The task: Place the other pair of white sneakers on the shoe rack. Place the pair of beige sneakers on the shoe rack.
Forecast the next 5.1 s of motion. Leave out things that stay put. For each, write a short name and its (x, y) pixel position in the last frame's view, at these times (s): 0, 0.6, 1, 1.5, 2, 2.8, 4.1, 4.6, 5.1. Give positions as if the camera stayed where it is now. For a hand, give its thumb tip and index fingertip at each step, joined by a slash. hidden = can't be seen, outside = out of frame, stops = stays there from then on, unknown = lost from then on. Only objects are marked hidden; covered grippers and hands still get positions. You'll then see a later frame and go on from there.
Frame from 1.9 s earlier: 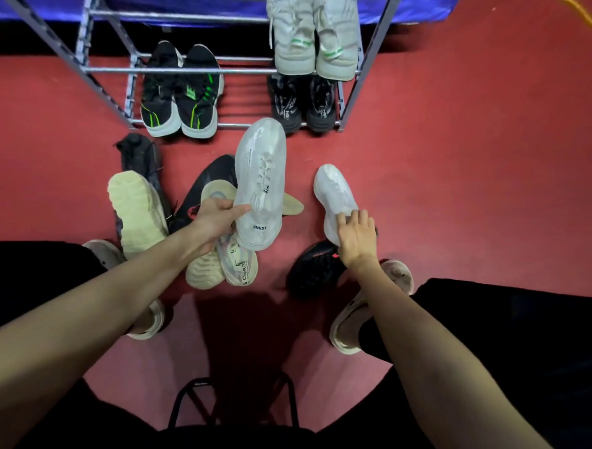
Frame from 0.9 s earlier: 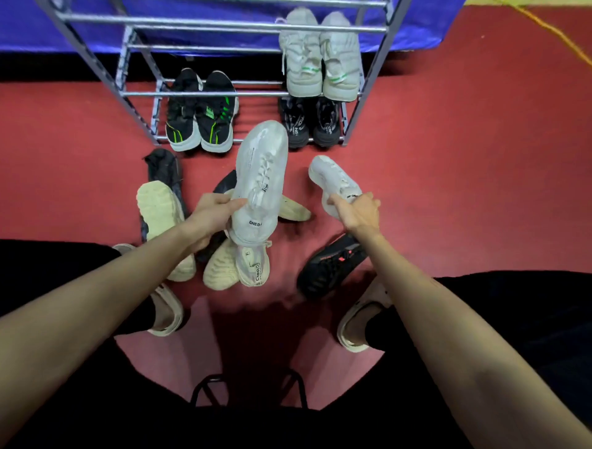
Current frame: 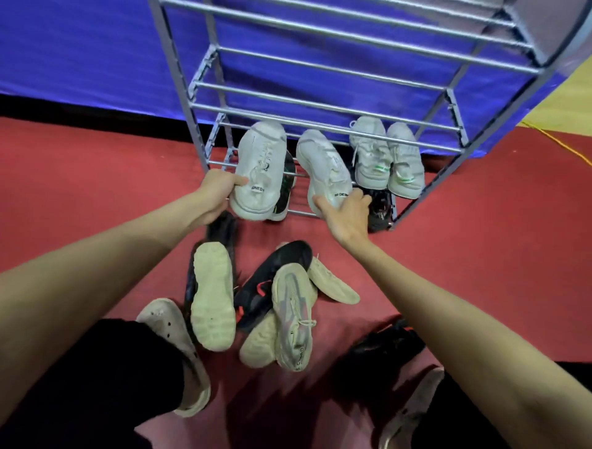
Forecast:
white sneaker: (259, 170) (248, 138) (249, 139) (246, 138) (242, 135) stops
white sneaker: (324, 170) (298, 135) (290, 139) (287, 142) (282, 136) stops
beige sneaker with grey and pink panels: (293, 316) (293, 316) (293, 316) (293, 316) (293, 316) (293, 316) (325, 290) (329, 293) (321, 295)
beige sneaker with grey and pink panels: (213, 295) (213, 295) (213, 295) (213, 295) (213, 295) (213, 295) (223, 262) (250, 280) (245, 292)
left hand: (247, 182)/(250, 178) (230, 141)/(232, 146) (230, 141)/(234, 149) (226, 139)/(232, 147) (227, 197)/(229, 196) (272, 308)/(272, 295) (216, 258)/(230, 256) (247, 294)/(258, 282) (223, 294)/(214, 268)
right hand: (314, 195)/(345, 196) (279, 147)/(304, 155) (265, 153)/(296, 160) (264, 159)/(290, 162) (297, 230)/(313, 202) (299, 337)/(305, 323) (334, 295)/(335, 299) (339, 296)/(340, 301) (325, 296)/(329, 299)

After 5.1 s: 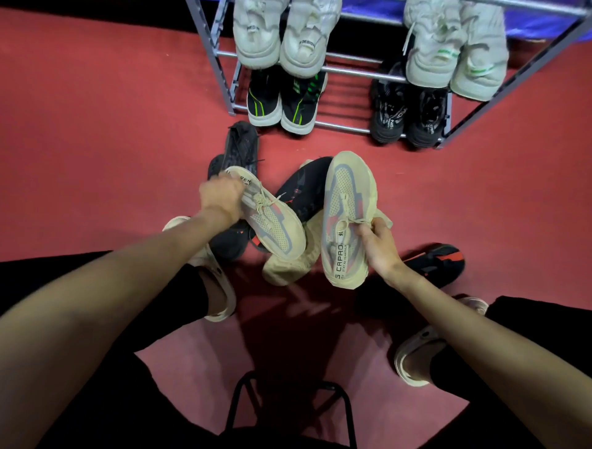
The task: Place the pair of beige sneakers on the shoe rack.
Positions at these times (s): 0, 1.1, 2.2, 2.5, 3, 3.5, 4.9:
beige sneaker with grey and pink panels: (349, 219) (377, 207) outside outside outside outside outside
beige sneaker with grey and pink panels: (265, 213) (260, 203) outside outside outside outside outside
left hand: (243, 214)/(231, 186) (235, 203)/(235, 183) outside outside outside outside (326, 129)/(331, 115)
right hand: (355, 220)/(358, 224) (393, 213)/(387, 213) outside outside outside (538, 13)/outside (386, 199)/(385, 173)

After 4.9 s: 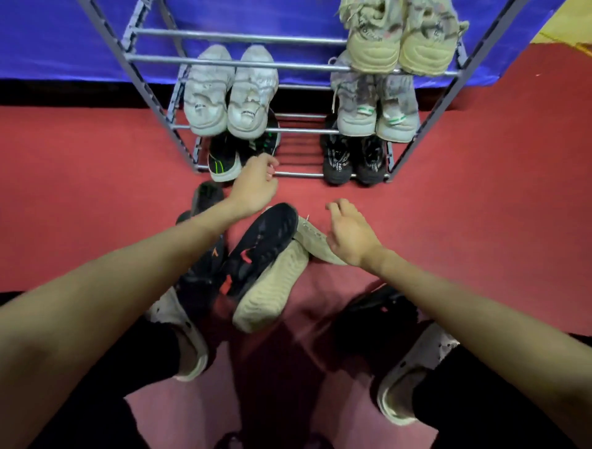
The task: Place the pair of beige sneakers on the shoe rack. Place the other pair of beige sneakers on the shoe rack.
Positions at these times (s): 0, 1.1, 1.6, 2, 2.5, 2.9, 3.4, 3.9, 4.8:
beige sneaker with lime green accent: (316, 241) (319, 187) (281, 232) (235, 232) (244, 236) (252, 234) (261, 238) (259, 234) (258, 240)
beige sneaker with lime green accent: (272, 286) (272, 286) (272, 286) (272, 286) (271, 292) (294, 305) (283, 302) (297, 306) (314, 262)
left hand: (268, 180)/(273, 168) (253, 184)/(272, 203) (246, 234)/(256, 239) (208, 251)/(214, 249) (215, 252)/(215, 249) (227, 250)/(227, 247) (236, 254)/(235, 252) (235, 250)/(233, 247) (238, 255)/(236, 256)
right hand: (334, 235)/(331, 212) (381, 211)/(371, 201) (338, 220)/(326, 208) (297, 266)/(318, 240) (293, 270)/(301, 244) (341, 271)/(340, 272) (320, 295)/(317, 260) (328, 309)/(333, 288) (317, 318)/(324, 280)

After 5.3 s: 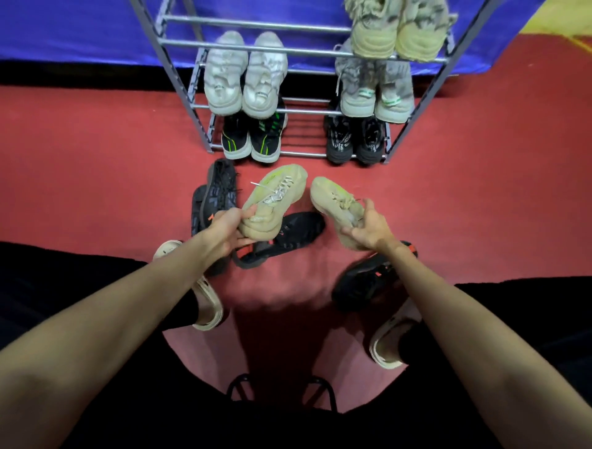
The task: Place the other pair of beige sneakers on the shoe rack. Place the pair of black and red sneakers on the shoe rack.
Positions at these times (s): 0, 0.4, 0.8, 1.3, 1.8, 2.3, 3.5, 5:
beige sneaker with lime green accent: (274, 201) (267, 135) (228, 48) outside (201, 7) (200, 6) hidden hidden
beige sneaker with lime green accent: (339, 211) (365, 141) (319, 42) outside outside (246, 3) hidden hidden
black and red sneaker: (285, 237) (285, 237) (285, 237) (285, 237) (285, 237) (285, 237) (285, 235) (338, 230)
left hand: (259, 208)/(259, 215) (234, 155)/(245, 159) (195, 58)/(206, 62) (188, 2)/(195, 4) (185, 4)/(194, 7) (174, 12)/(180, 33) (263, 261)/(254, 223) (318, 250)/(318, 245)
right hand: (340, 227)/(362, 201) (366, 179)/(401, 137) (314, 83)/(350, 47) outside (219, 5)/(246, 11) (208, 32)/(242, 29) (293, 251)/(303, 246) (389, 280)/(376, 247)

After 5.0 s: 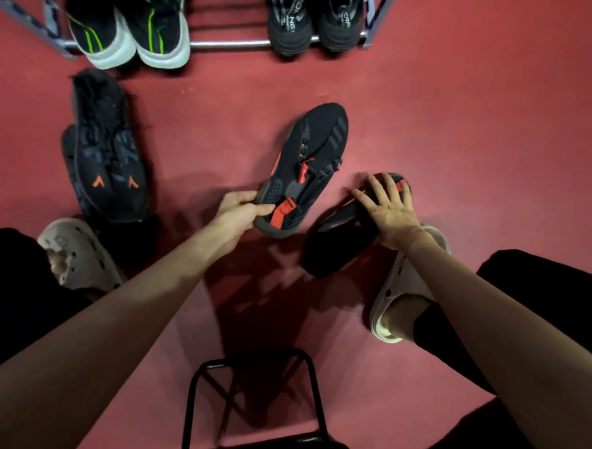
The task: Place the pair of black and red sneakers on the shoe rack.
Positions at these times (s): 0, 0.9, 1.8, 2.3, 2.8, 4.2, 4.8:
black and red sneaker: (302, 170) (218, 154) hidden hidden hidden hidden hidden
black and red sneaker: (352, 225) (371, 210) hidden hidden hidden hidden hidden
left hand: (273, 212)/(274, 200) (190, 198)/(198, 194) unknown
right hand: (374, 231)/(356, 187) (350, 188)/(391, 186) unknown

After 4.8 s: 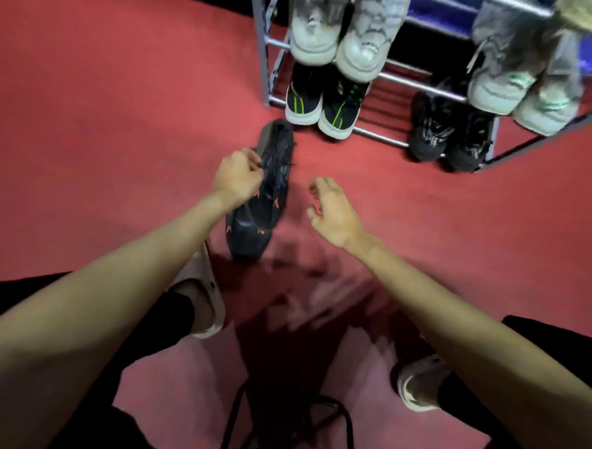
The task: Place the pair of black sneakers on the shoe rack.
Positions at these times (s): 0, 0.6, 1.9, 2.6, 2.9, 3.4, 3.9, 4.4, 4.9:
black sneaker with orange chevrons: (271, 176) (263, 169) (355, 202) (398, 207) (403, 225) (397, 230) (429, 231) outside outside
black sneaker with orange chevrons: (247, 231) (247, 231) (253, 195) (317, 236) (336, 239) (333, 239) (353, 229) (487, 143) hidden
left hand: (254, 171)/(258, 165) (240, 179)/(238, 178) (283, 219)/(232, 200) (299, 236)/(338, 222) (331, 235)/(337, 237) (339, 265)/(316, 263) (339, 239)/(327, 235) (410, 173)/(403, 173) unknown
right hand: (314, 210)/(309, 192) (319, 200)/(313, 176) (356, 236)/(381, 216) (390, 241)/(418, 228) (392, 252)/(419, 245) (385, 257)/(409, 250) (413, 257)/(432, 251) outside unknown

